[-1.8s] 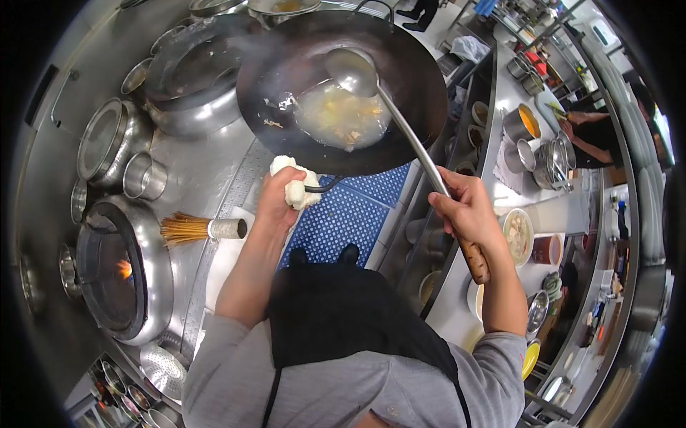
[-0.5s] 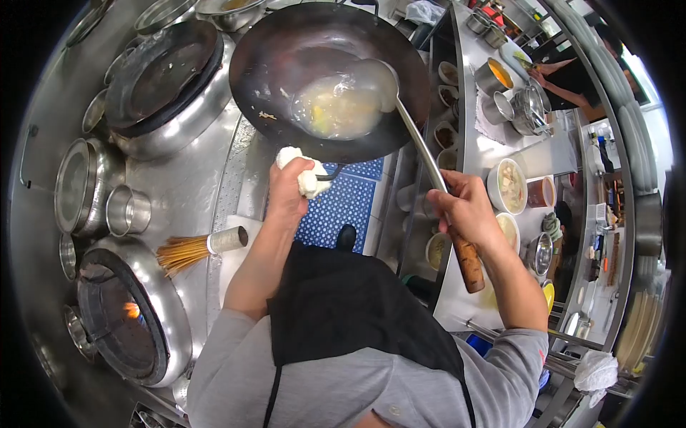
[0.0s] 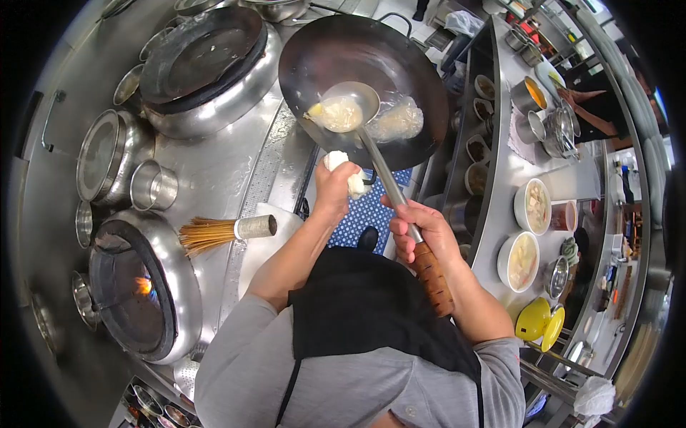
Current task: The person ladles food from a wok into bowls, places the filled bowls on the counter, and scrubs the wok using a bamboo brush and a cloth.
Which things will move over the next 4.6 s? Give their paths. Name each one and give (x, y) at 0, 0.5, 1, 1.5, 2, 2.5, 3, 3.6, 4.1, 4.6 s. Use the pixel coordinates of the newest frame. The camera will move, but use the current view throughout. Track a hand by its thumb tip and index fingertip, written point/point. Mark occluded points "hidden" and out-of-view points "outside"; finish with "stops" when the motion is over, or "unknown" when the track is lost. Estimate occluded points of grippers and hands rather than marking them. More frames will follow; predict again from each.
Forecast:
black two-handled wok: (362, 92) (366, 102) (355, 96) (351, 97) (345, 100) (348, 110) (349, 104) (348, 95) (347, 96) (339, 107)
steel ladle with wooden handle: (392, 193) (401, 180) (500, 223) (467, 201) (471, 201) (464, 215) (455, 206) (452, 181) (444, 202) (385, 219)
white folded cloth: (346, 173) (331, 182) (297, 178) (282, 180) (284, 180) (287, 182) (298, 182) (304, 186) (308, 188) (314, 188)
left hand: (355, 166)/(352, 161) (336, 172)/(335, 166) (300, 164)/(302, 162) (284, 165)/(285, 159) (284, 166)/(286, 165) (288, 166)/(287, 164) (302, 170)/(302, 168) (309, 175)/(310, 163) (313, 177)/(311, 166) (316, 178)/(314, 172)
right hand: (401, 205)/(386, 202) (433, 199)/(400, 194) (516, 256)/(494, 237) (473, 211)/(464, 203) (476, 200)/(471, 197) (460, 209)/(466, 212) (441, 226)/(446, 215) (455, 230)/(456, 202) (446, 238)/(441, 218) (413, 235)/(384, 229)

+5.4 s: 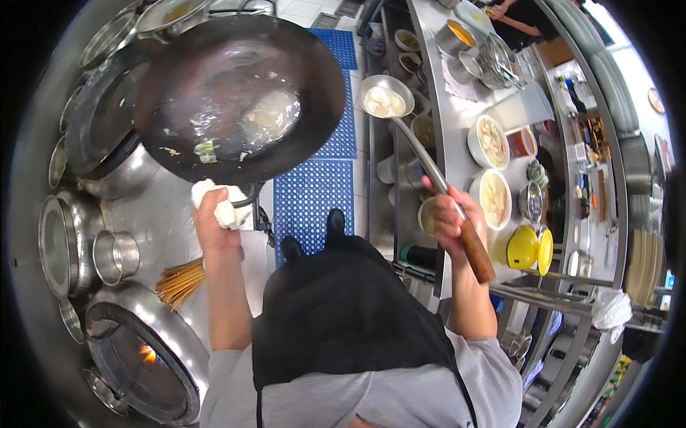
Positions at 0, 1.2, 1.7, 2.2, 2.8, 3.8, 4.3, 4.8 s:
black two-handled wok: (240, 98) (230, 61) (206, 61) (204, 68) (222, 65) (271, 143) (188, 299) (147, 385)
steel ladle with wooden handle: (433, 173) (409, 62) (409, 55) (405, 61) (401, 51) (427, 231) (314, 262) (180, 375)
white folded cloth: (222, 203) (221, 118) (234, 97) (235, 101) (239, 105) (260, 292) (271, 404) outside
left hand: (222, 191)/(219, 184) (214, 105)/(216, 104) (225, 85)/(226, 89) (223, 91)/(229, 93) (232, 93)/(232, 95) (251, 279)/(259, 276) (262, 404)/(254, 395) outside/(215, 425)
right hand: (455, 188)/(428, 180) (414, 66)/(406, 63) (414, 46)/(412, 48) (408, 49)/(406, 52) (406, 58)/(399, 54) (454, 270)/(430, 249) (374, 305)/(358, 278) (245, 383)/(228, 373)

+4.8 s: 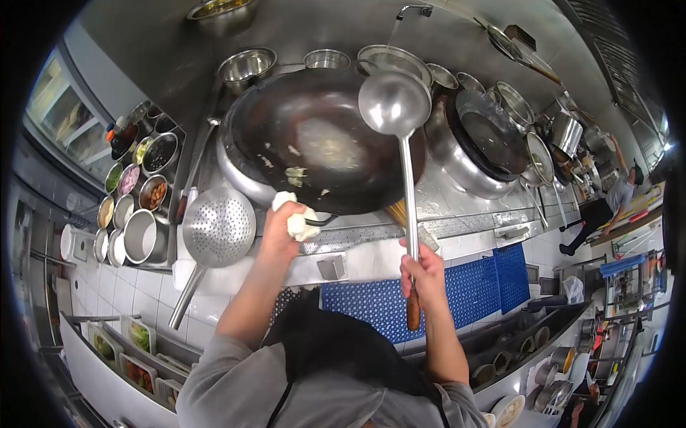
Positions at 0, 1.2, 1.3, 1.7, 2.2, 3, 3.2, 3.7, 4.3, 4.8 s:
black two-handled wok: (327, 139) (301, 127) stops
steel ladle with wooden handle: (409, 198) (393, 75) (409, 77) (425, 77) (348, 176) (408, 77) (404, 76) (364, 179) (442, 241) (435, 233)
white folded cloth: (297, 216) (291, 185) (291, 185) (267, 214) (185, 306) (206, 286) (253, 174) (270, 150) (174, 302) (182, 305)
perforated steel skimmer: (219, 228) (219, 228) (219, 228) (219, 228) (221, 234) (209, 154) (271, 105) (297, 110) (186, 196) (210, 224)
left hand: (301, 207)/(303, 204) (291, 173)/(290, 173) (290, 171)/(290, 171) (269, 203)/(271, 199) (189, 301)/(191, 296) (200, 279)/(198, 261) (249, 162)/(251, 159) (269, 138)/(278, 147) (164, 295)/(180, 275) (182, 296)/(195, 294)
right hand: (404, 257)/(402, 242) (396, 91)/(401, 80) (409, 92)/(414, 85) (426, 76)/(425, 77) (367, 189)/(352, 187) (407, 73)/(409, 77) (414, 71)/(415, 76) (362, 202)/(361, 188) (439, 269)/(448, 251) (369, 271)/(363, 269)

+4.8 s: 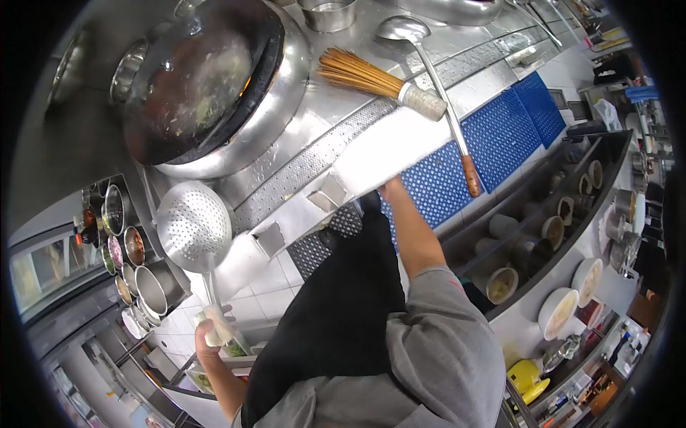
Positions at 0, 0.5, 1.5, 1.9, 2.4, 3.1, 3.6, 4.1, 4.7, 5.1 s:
black two-handled wok: (202, 81) (202, 81) (190, 83) (186, 83) (169, 103) (157, 74) (164, 78) (190, 91) (186, 82) (200, 76)
steel ladle with wooden handle: (445, 105) (445, 105) (445, 105) (445, 105) (445, 105) (445, 105) (445, 105) (445, 105) (443, 97) outside
white folded cloth: (214, 326) (179, 308) (203, 211) (216, 140) (161, 209) (138, 204) (170, 232) (176, 205) (202, 153) (207, 236)
bamboo wok brush: (383, 82) (383, 82) (249, 28) (153, 74) (242, 45) (157, 150) (159, 180) (373, 97) (364, 116) (364, 116)
left hand: (208, 321)/(220, 305) (177, 308)/(173, 289) (170, 209)/(196, 190) (208, 127)/(211, 128) (153, 196)/(157, 194) (139, 192)/(136, 187) (180, 224)/(155, 219) (168, 192)/(175, 190) (192, 141)/(197, 140) (185, 223)/(198, 215)
right hand: (381, 163)/(375, 165) (362, 161)/(355, 163) (256, 46)/(226, 5) (152, 86)/(154, 75) (253, 57)/(248, 30) (186, 219)/(173, 155) (203, 249)/(170, 192) (384, 150)/(390, 121) (440, 130)/(445, 116) outside

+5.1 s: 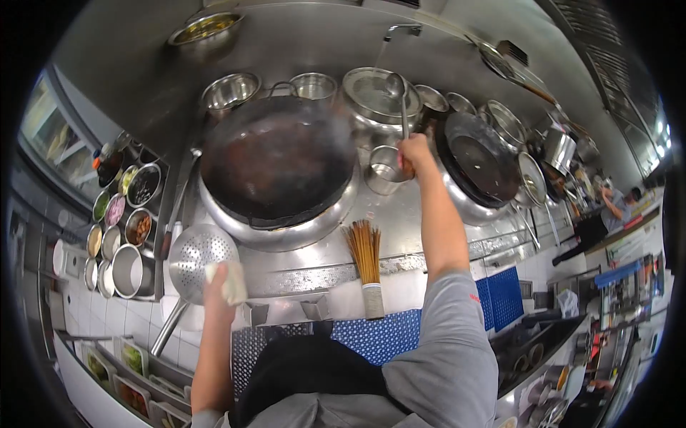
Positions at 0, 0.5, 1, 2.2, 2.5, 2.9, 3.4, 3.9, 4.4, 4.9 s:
steel ladle with wooden handle: (404, 120) (386, 126) (373, 172) (400, 104) (406, 113) (376, 162) (382, 226) (401, 272) (399, 260) (399, 260)
white folded cloth: (227, 282) (202, 316) (191, 354) (218, 363) (235, 262) (270, 167) (199, 269) (177, 350) (170, 341) (169, 313)
bamboo wok brush: (367, 267) (367, 267) (367, 267) (367, 267) (367, 267) (367, 267) (367, 267) (367, 267) (391, 254) (289, 189)
perforated steel skimmer: (203, 263) (203, 263) (204, 263) (196, 227) (247, 158) (273, 133) (206, 144) (195, 252) (203, 259) (203, 259)
left hand: (220, 263)/(227, 263) (205, 313)/(202, 301) (194, 356)/(194, 346) (212, 364)/(206, 341) (230, 258)/(231, 244) (256, 152)/(267, 156) (202, 271)/(194, 247) (166, 348)/(177, 327) (168, 341)/(170, 327) (173, 316)/(167, 292)
right hand: (397, 142)/(400, 146) (402, 141)/(371, 141) (372, 222)/(372, 199) (401, 122)/(404, 122) (414, 115)/(415, 117) (393, 178)/(358, 180) (376, 286)/(387, 257) (392, 310)/(406, 293) (384, 302)/(397, 274) (304, 212)/(299, 188)

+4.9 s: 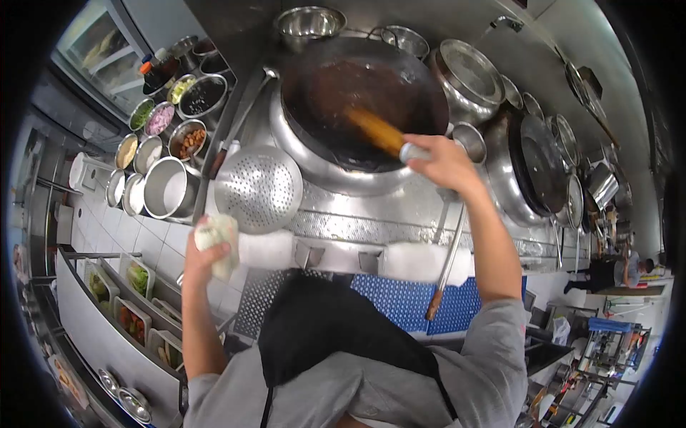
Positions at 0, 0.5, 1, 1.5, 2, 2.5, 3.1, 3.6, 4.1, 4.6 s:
black two-handled wok: (364, 103) (364, 103) (364, 103) (375, 102) (364, 97) (362, 97) (346, 103) (334, 113) (382, 102) (396, 104)
white folded cloth: (219, 244) (221, 270) (267, 205) (384, 188) (379, 186) (309, 211) (350, 161) (316, 166) (302, 118) (293, 216)
bamboo wok brush: (388, 136) (326, 112) (387, 124) (375, 91) (366, 67) (441, 119) (395, 90) (406, 148) (366, 143) (368, 171)
left hand: (226, 249)/(219, 219) (226, 270)/(221, 252) (280, 216)/(259, 190) (388, 198)/(381, 174) (379, 199)/(375, 176) (317, 198)/(315, 195) (356, 150)/(351, 155) (324, 158)/(321, 158) (319, 109)/(314, 111) (307, 218)/(289, 185)
right hand: (413, 166)/(410, 140) (348, 135)/(346, 111) (409, 153)/(409, 138) (423, 110)/(422, 105) (373, 87)/(377, 75) (459, 137)/(451, 115) (408, 105)/(402, 89) (439, 169)/(422, 141) (378, 197)/(396, 160) (375, 248)/(399, 199)

